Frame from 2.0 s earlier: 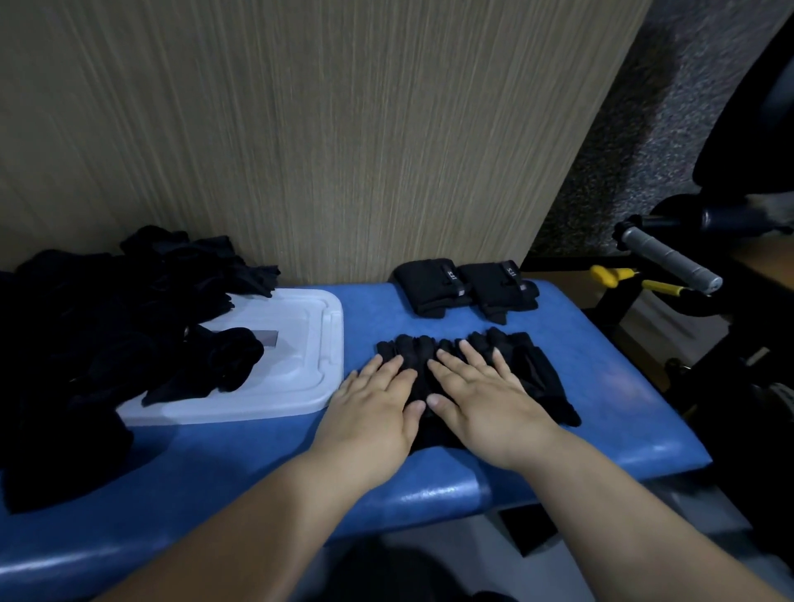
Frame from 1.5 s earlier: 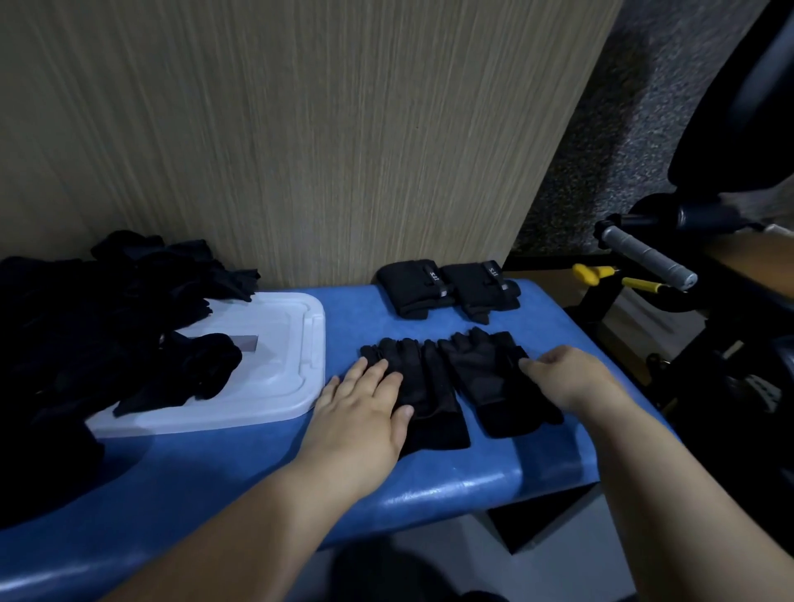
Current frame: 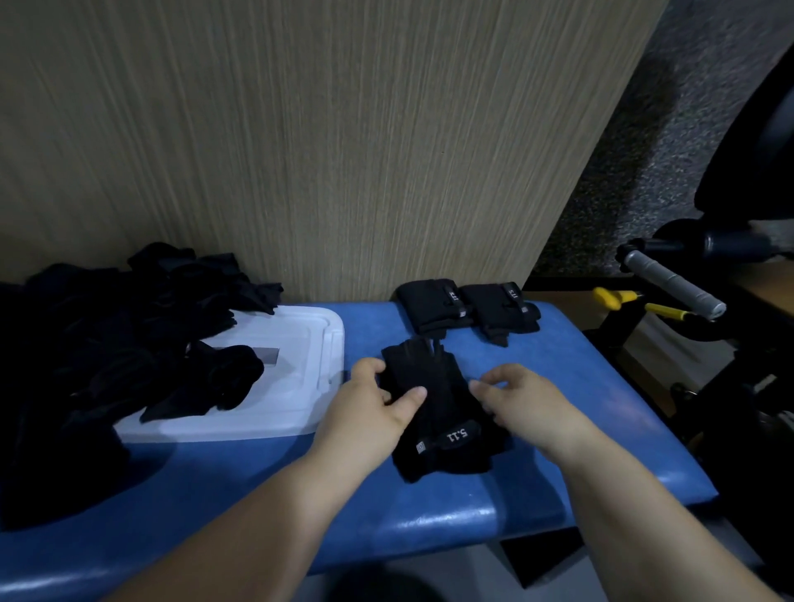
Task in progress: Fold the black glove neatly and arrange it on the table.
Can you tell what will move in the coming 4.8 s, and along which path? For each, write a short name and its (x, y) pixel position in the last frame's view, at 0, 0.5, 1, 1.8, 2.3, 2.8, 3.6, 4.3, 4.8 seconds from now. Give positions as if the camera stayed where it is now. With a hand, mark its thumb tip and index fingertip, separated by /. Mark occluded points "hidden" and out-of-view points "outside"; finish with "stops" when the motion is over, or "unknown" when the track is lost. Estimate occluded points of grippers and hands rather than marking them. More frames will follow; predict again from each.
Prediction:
black fingerless glove: (437, 422) (435, 418) (434, 420) (428, 421) (428, 422) (433, 417) (432, 405) (434, 415) (429, 422)
left hand: (421, 380)/(384, 358) (394, 372)/(384, 343) (403, 387)/(394, 350) (428, 414)/(423, 370) (385, 427)/(432, 396) (392, 427)/(428, 397) (396, 378)/(382, 348) (418, 402)/(425, 364) (419, 408)/(424, 367)
right hand: (466, 380)/(476, 383) (453, 383)/(474, 384) (454, 399)/(473, 384) (445, 414)/(442, 374) (472, 417)/(445, 397) (497, 443)/(446, 407) (464, 384)/(484, 411) (454, 390)/(464, 372) (434, 397)/(424, 360)

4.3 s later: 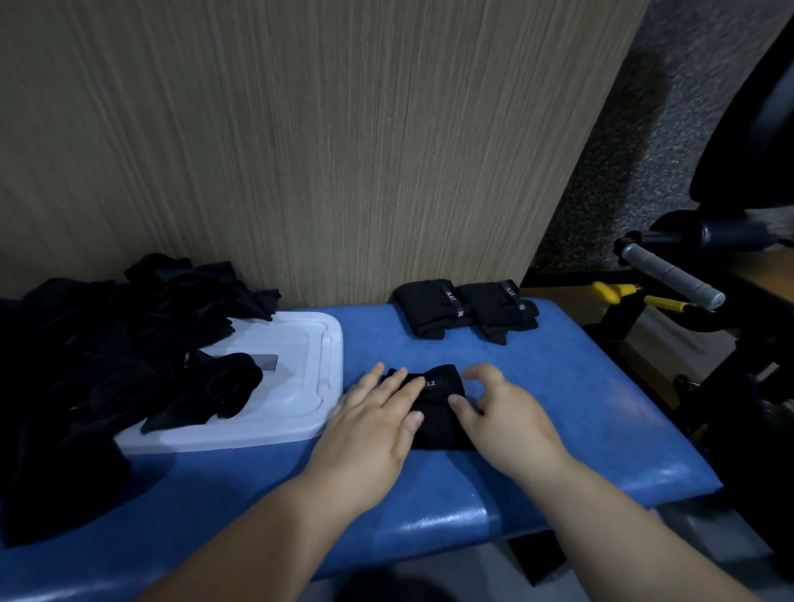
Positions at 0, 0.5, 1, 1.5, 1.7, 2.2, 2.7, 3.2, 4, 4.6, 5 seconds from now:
black fingerless glove: (434, 416) (429, 423) (429, 421) (422, 430) (417, 433) (402, 396) (373, 342) (370, 309) (371, 311) (372, 315) (366, 316)
black fingerless glove: (434, 406) (429, 413) (427, 412) (424, 423) (420, 426) (406, 389) (377, 337) (372, 304) (372, 307) stops
left hand: (418, 404)/(424, 365) (419, 409)/(423, 369) (420, 408)/(423, 365) (398, 389)/(373, 341) (397, 392)/(368, 354) (394, 392)/(365, 348) (361, 341)/(348, 301) (352, 306)/(336, 280) (351, 302)/(337, 274) (358, 311)/(353, 287) (351, 314)/(339, 280)
right hand: (453, 390)/(463, 372) (433, 398)/(423, 361) (435, 399)/(424, 363) (433, 405)/(445, 363) (431, 414)/(451, 385) (413, 402)/(428, 365) (393, 358)/(405, 314) (379, 320)/(387, 289) (386, 314)/(387, 286) (385, 321)/(384, 294) (392, 321)/(390, 290)

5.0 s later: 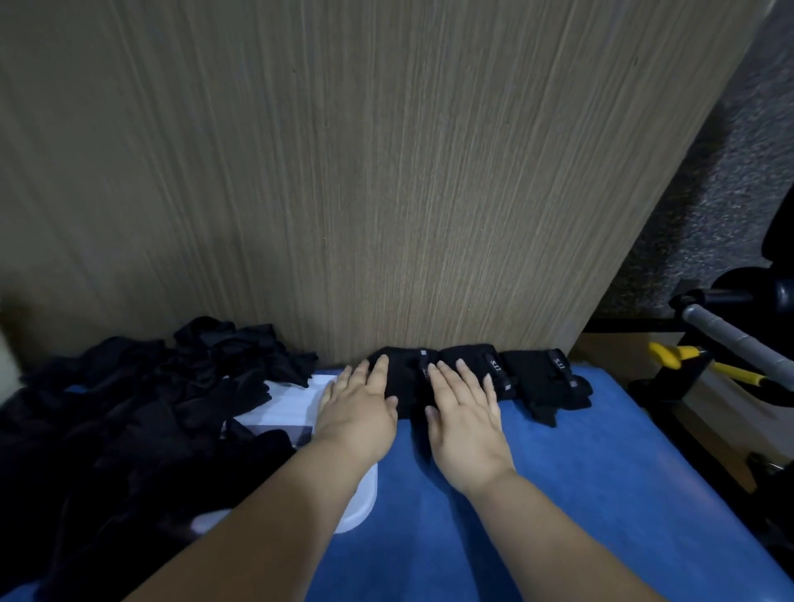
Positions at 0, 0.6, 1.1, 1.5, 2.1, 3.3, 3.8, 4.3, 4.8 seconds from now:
black fingerless glove: (254, 462) (268, 460) (327, 453) (410, 475) (439, 477) (448, 492) (450, 480) (425, 484) (449, 505)
left hand: (390, 388)/(378, 348) (239, 482)/(242, 425) (292, 476)/(303, 411) (383, 502)/(392, 438) (425, 505)/(435, 491) (440, 497)/(422, 482) (456, 502)/(436, 486) (405, 465)/(415, 456) (433, 462)/(434, 473)
right hand: (432, 401)/(431, 362) (308, 468)/(314, 428) (325, 459)/(315, 441) (418, 512)/(420, 518) (458, 498)/(477, 508) (470, 491)/(487, 498) (481, 491)/(500, 503) (455, 556)/(473, 537) (469, 479)/(466, 484)

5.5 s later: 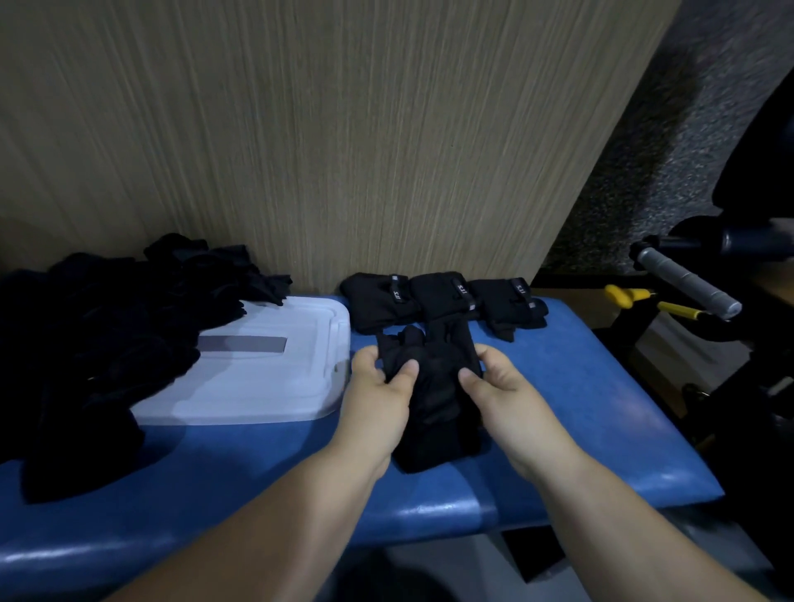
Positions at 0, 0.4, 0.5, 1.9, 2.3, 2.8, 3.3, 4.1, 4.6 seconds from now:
black fingerless glove: (433, 396) (525, 396) (531, 408) (490, 414) (512, 414) stops
black fingerless glove: (81, 444) (81, 444) (81, 444) (81, 444) (81, 444) (100, 431) (155, 418) (361, 404) (411, 374)
left hand: (410, 358)/(398, 346) (480, 359)/(452, 318) (479, 364)/(465, 322) (431, 395)/(415, 353) (263, 384)/(253, 344) (58, 421)/(17, 416) (117, 419)/(106, 407) (335, 436)/(332, 401) (381, 409)/(400, 379)
right hand: (459, 369)/(444, 353) (531, 367)/(524, 341) (530, 377)/(539, 346) (472, 374)/(463, 354) (350, 395)/(344, 384) (118, 432)/(133, 400) (143, 432)/(154, 393) (381, 402)/(369, 396) (434, 385)/(436, 383)

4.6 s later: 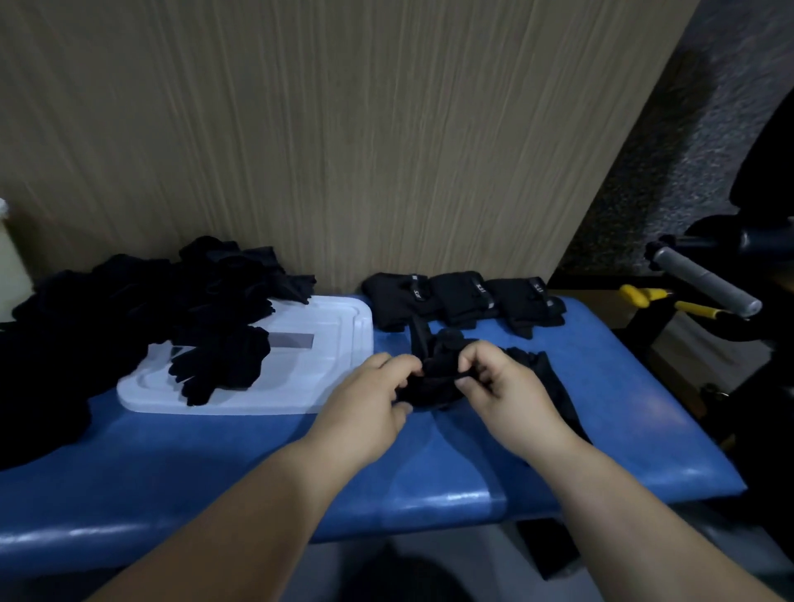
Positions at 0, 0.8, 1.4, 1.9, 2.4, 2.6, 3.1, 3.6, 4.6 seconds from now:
black fingerless glove: (434, 369) (433, 375) (432, 379) (450, 372) (439, 364) (448, 359) (418, 372) (440, 383) (439, 400)
left hand: (407, 401)/(425, 372) (408, 380)/(401, 383) (403, 372)/(387, 380) (442, 386)/(418, 383) (410, 371)/(390, 378) (417, 346)/(416, 373) (396, 347)/(400, 339) (415, 348)/(430, 339) (430, 391)/(426, 356)
right hand: (459, 378)/(461, 376) (451, 386)/(463, 386) (460, 373)/(484, 389) (472, 355)/(464, 354) (468, 367)/(459, 355) (481, 354)/(475, 345) (469, 351)/(481, 362) (461, 356)/(455, 357) (448, 399)/(452, 365)

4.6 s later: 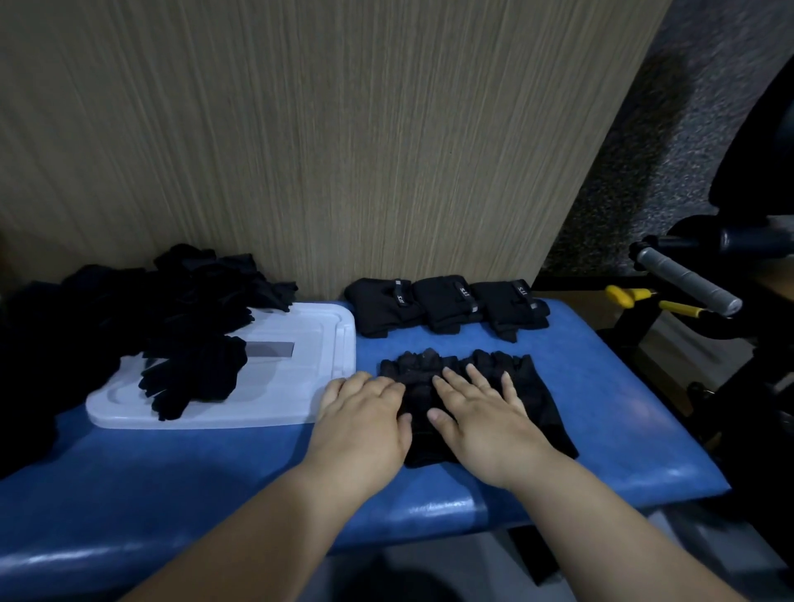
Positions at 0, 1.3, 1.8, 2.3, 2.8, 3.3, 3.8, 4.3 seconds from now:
black fingerless glove: (531, 400) (511, 403) (457, 407) (447, 404) (439, 407) (431, 405) (439, 407) (441, 405)
black fingerless glove: (422, 407) (437, 398) (416, 405) (436, 412) (435, 414) (429, 412) (436, 416) (439, 414)
left hand: (411, 399)/(407, 362) (440, 420)/(443, 385) (412, 377)/(411, 403) (407, 377)/(388, 408) (403, 376)/(397, 354) (429, 416)/(430, 375) (401, 406)/(417, 375) (398, 431)/(433, 404)
right hand: (431, 406)/(435, 371) (494, 368)/(495, 364) (486, 365)/(489, 373) (463, 378)/(464, 353) (459, 385)/(460, 366) (438, 408)/(432, 369) (467, 398)/(457, 368) (502, 434)/(454, 401)

